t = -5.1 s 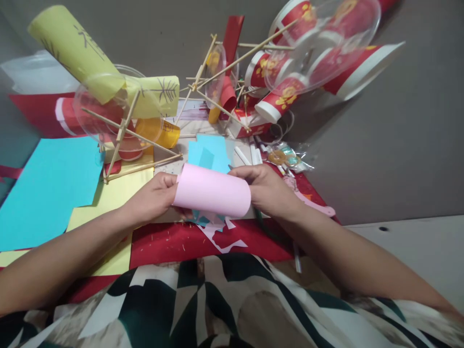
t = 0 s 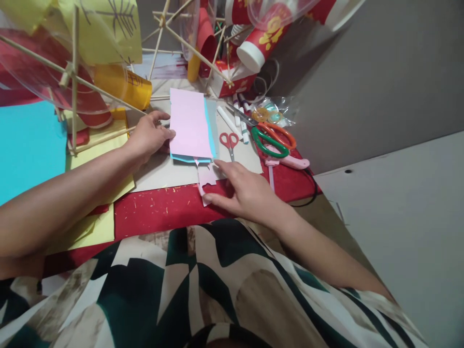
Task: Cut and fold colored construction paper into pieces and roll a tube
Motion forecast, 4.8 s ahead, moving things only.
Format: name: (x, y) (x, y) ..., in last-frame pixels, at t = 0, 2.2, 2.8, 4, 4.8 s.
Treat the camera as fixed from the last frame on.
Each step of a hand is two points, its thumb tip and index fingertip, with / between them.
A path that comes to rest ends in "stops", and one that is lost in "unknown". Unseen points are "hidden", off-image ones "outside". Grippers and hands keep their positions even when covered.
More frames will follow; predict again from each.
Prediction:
pink paper rectangle: (189, 124) (198, 128) (194, 128) (204, 106) (183, 130)
small blue paper rectangle: (190, 157) (195, 164) (173, 127) (167, 125) (158, 119)
left hand: (175, 135)/(173, 121) (180, 144)/(186, 121) (176, 139)/(175, 117) (163, 121)/(172, 133) (174, 128)/(177, 130)
right hand: (206, 196)/(213, 165) (257, 243)/(267, 258) (217, 123)/(220, 127) (205, 99)/(212, 99) (191, 108)/(200, 118)

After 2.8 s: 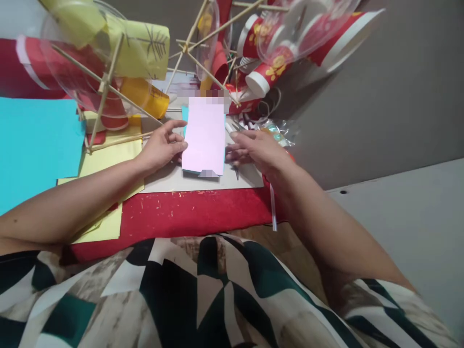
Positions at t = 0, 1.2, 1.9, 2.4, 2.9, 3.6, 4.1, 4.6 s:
pink paper rectangle: (204, 138) (222, 125) (202, 143) (212, 212) (216, 196) (219, 142) (205, 141) (207, 148)
small blue paper rectangle: (186, 135) (187, 138) (179, 130) (214, 168) (210, 154) (199, 138) (194, 148) (192, 148)
large blue paper sheet: (38, 145) (38, 145) (38, 145) (38, 145) (38, 145) (38, 145) (38, 145) (26, 157)
left hand: (187, 147)/(188, 127) (178, 129)/(185, 141) (188, 137)/(190, 138) (203, 199)/(205, 199) (204, 184)/(206, 183) (181, 158)/(186, 149) outside (32, 167)/outside
right hand: (226, 136)/(228, 140) (218, 114)/(224, 115) (205, 120)/(211, 130) (203, 134)/(214, 120) (197, 134)/(204, 116) (214, 131)/(217, 122) (192, 159)/(188, 151) (133, 232)/(139, 230)

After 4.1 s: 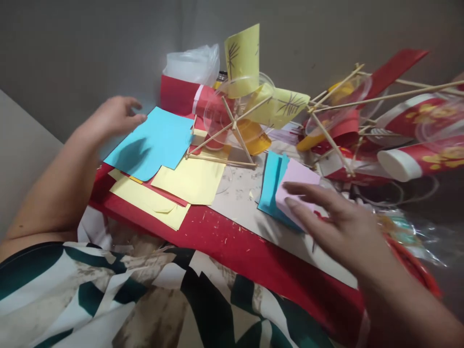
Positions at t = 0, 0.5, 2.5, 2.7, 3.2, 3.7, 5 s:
large blue paper sheet: (152, 143) (151, 138) (133, 103) (133, 107) (142, 126) (152, 145) (152, 145)
narrow yellow paper strip: (149, 197) (149, 197) (149, 197) (149, 197) (149, 197) (153, 206) (160, 210)
left hand: (148, 121)/(145, 114) (155, 146)/(135, 131) (119, 131)/(93, 86) (115, 133)/(85, 96) unknown
right hand: (287, 201)/(282, 190) (202, 229)/(204, 230) (205, 178)/(197, 168) (206, 178)/(197, 168) (179, 204)/(181, 182) (188, 190)/(184, 185) (191, 188)/(186, 185)

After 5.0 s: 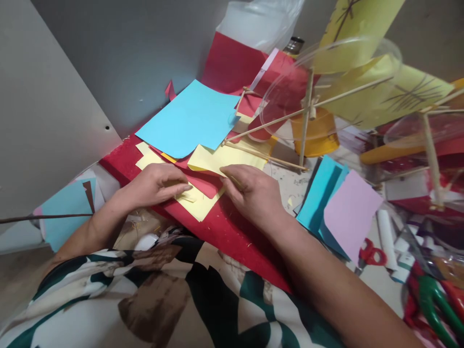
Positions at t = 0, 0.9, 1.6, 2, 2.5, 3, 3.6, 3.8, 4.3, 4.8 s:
large blue paper sheet: (190, 120) (190, 120) (190, 120) (190, 120) (191, 121) (191, 128) (198, 118) (212, 114) stops
folded yellow paper sheet: (223, 161) (224, 163) (223, 159) (223, 165) (220, 165) (220, 168) (197, 164) stops
narrow yellow paper strip: (185, 193) (169, 180) (169, 180) (169, 180) (169, 180) (169, 180) (169, 180) (169, 180) (169, 180) (168, 168)
left hand: (190, 187)/(187, 188) (182, 165)/(183, 170) (183, 148)/(189, 147) (179, 65)/(185, 71) (169, 131)/(151, 124) (157, 130)/(153, 111) (168, 113)/(177, 84) (152, 94)/(162, 101) (154, 144)/(151, 144) (156, 129)/(154, 129)
right hand: (225, 177)/(219, 172) (223, 181)/(218, 174) (210, 192)/(217, 186) (215, 190)/(220, 191) (213, 190)/(218, 189) (213, 190)/(215, 188) (196, 160)/(199, 130) (213, 139)/(209, 139) (218, 139)/(217, 151) (215, 142)/(212, 151)

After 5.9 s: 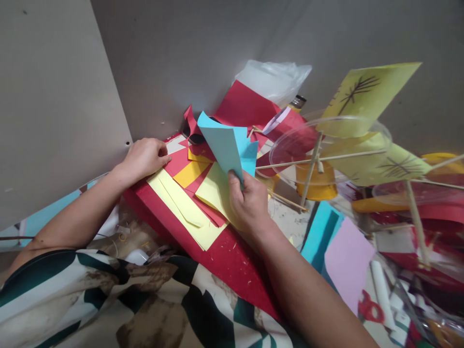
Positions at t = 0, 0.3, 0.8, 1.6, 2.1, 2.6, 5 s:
folded yellow paper sheet: (216, 193) (216, 193) (216, 193) (230, 191) (231, 195) (231, 185) (271, 212)
large red paper sheet: (194, 189) (194, 189) (193, 188) (192, 178) (189, 179) (201, 161) (193, 204)
left hand: (170, 158)/(167, 159) (171, 159)/(166, 160) (176, 159)/(175, 153) (175, 151)/(170, 157) (172, 148)/(163, 152) (186, 132)/(182, 132) (210, 181)/(217, 170)
right hand: (232, 174)/(226, 181) (231, 175)/(223, 179) (227, 176)/(220, 175) (217, 182)/(217, 175) (218, 185)/(217, 180) (221, 181)/(224, 166) (206, 205)/(201, 210)

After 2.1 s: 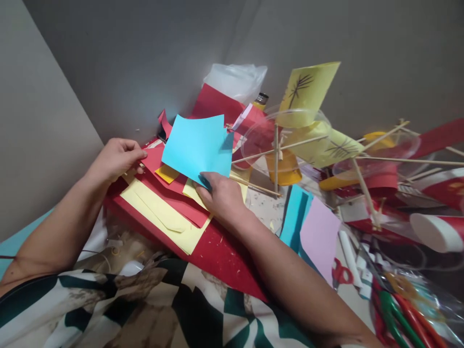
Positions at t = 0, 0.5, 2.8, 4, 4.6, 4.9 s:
large blue paper sheet: (199, 148) (189, 152) (204, 151) (211, 148) (222, 149) (231, 144)
folded yellow paper sheet: (210, 193) (204, 184) (244, 204) stops
large red paper sheet: (170, 184) (168, 165) (175, 208) (298, 232) (456, 286) (455, 287)
left hand: (149, 156)/(140, 161) (159, 139)/(155, 140) (191, 183)/(198, 171) (198, 173)/(207, 154) (247, 170)/(238, 164) (237, 165)/(236, 161)
right hand: (198, 185)/(198, 181) (198, 181)/(199, 167) (187, 207)/(183, 212) outside outside unknown

